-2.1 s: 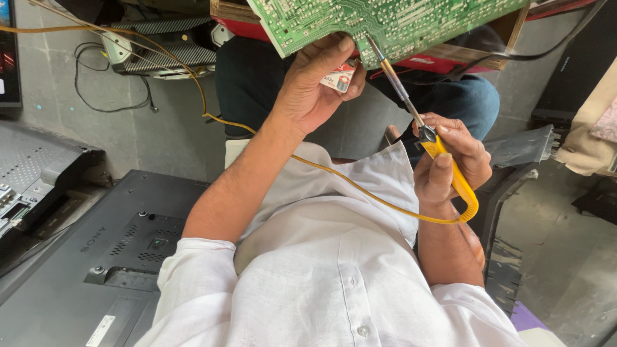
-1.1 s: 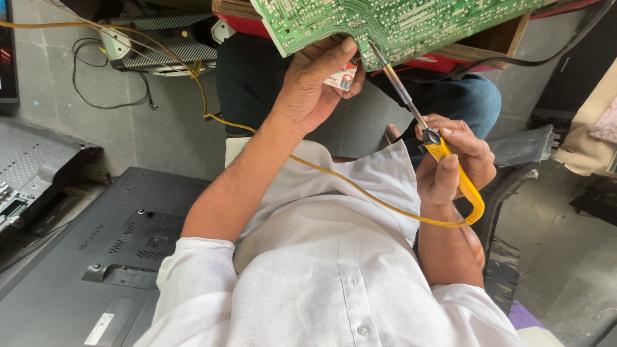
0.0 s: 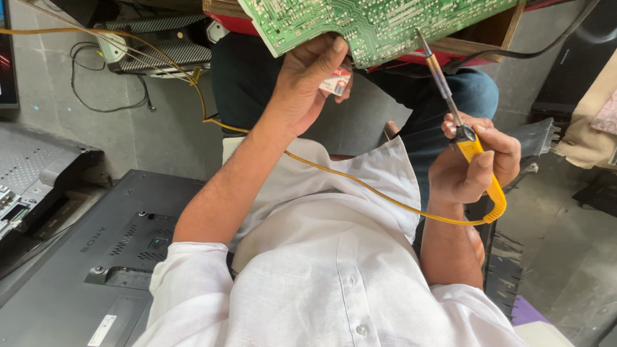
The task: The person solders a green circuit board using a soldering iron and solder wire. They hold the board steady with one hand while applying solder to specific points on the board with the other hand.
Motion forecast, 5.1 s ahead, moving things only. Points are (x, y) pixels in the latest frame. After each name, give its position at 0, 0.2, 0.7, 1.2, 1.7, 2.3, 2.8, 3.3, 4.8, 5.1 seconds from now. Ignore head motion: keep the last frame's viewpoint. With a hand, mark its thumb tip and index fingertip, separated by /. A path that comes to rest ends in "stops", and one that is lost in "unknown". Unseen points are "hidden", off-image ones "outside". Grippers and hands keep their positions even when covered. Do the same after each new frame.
yellow soldering iron: (464, 135) (471, 136) (481, 141) (454, 149) (433, 154) (396, 173) (373, 188) (353, 206) (270, 259) (271, 292)
green circuit board: (374, 18) (374, 21) (375, 28) (366, 46) (353, 61) (313, 105) (292, 133) (166, 310) stops
red and white solder wire pack: (335, 82) (338, 87) (340, 71) (337, 83) (335, 94) (311, 118) (298, 153) (276, 169) (241, 264) (226, 259)
left hand: (349, 30)/(358, 45) (348, 34)/(358, 59) (338, 13)/(354, 35) (334, 26)/(350, 56) (370, 72)/(357, 54) (344, 96)/(343, 89) (309, 126)/(317, 117) (301, 166)/(304, 161) (247, 270)/(246, 268) (233, 288)/(231, 287)
right hand: (493, 152)/(484, 124) (501, 153)/(491, 126) (506, 162)/(498, 137) (474, 167)/(468, 145) (452, 170)/(449, 147) (411, 185)/(411, 164) (384, 202)/(384, 183) (362, 220)/(362, 203) (256, 268)/(263, 262) (255, 303)/(262, 289)

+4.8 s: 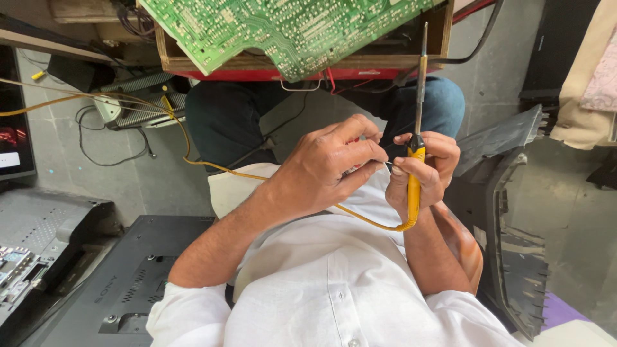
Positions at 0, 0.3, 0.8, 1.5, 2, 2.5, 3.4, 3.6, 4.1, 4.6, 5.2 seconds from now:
yellow soldering iron: (416, 144) (441, 208) (399, 154) (467, 175) (433, 136) (434, 142) (433, 140) (433, 140) (438, 136) (440, 131) (438, 129)
red and white solder wire pack: (355, 166) (326, 149) (268, 117) (205, 36) (245, 43) (269, 55) (297, 33) (297, 32) (298, 37) (289, 35) (292, 33)
left hand: (374, 172)/(372, 163) (350, 212)/(349, 206) (298, 108)/(293, 104) outside outside (294, 19)/(286, 2) outside outside (316, 0)/outside outside outside
right hand: (388, 169)/(396, 159) (405, 242)/(407, 212) (383, 168)/(386, 155) (459, 218)/(491, 182) (444, 178)/(460, 141) (447, 178)/(461, 146) (446, 174)/(458, 142) (452, 176)/(462, 142) (458, 174)/(467, 140) (464, 171)/(471, 136) (460, 168)/(466, 130)

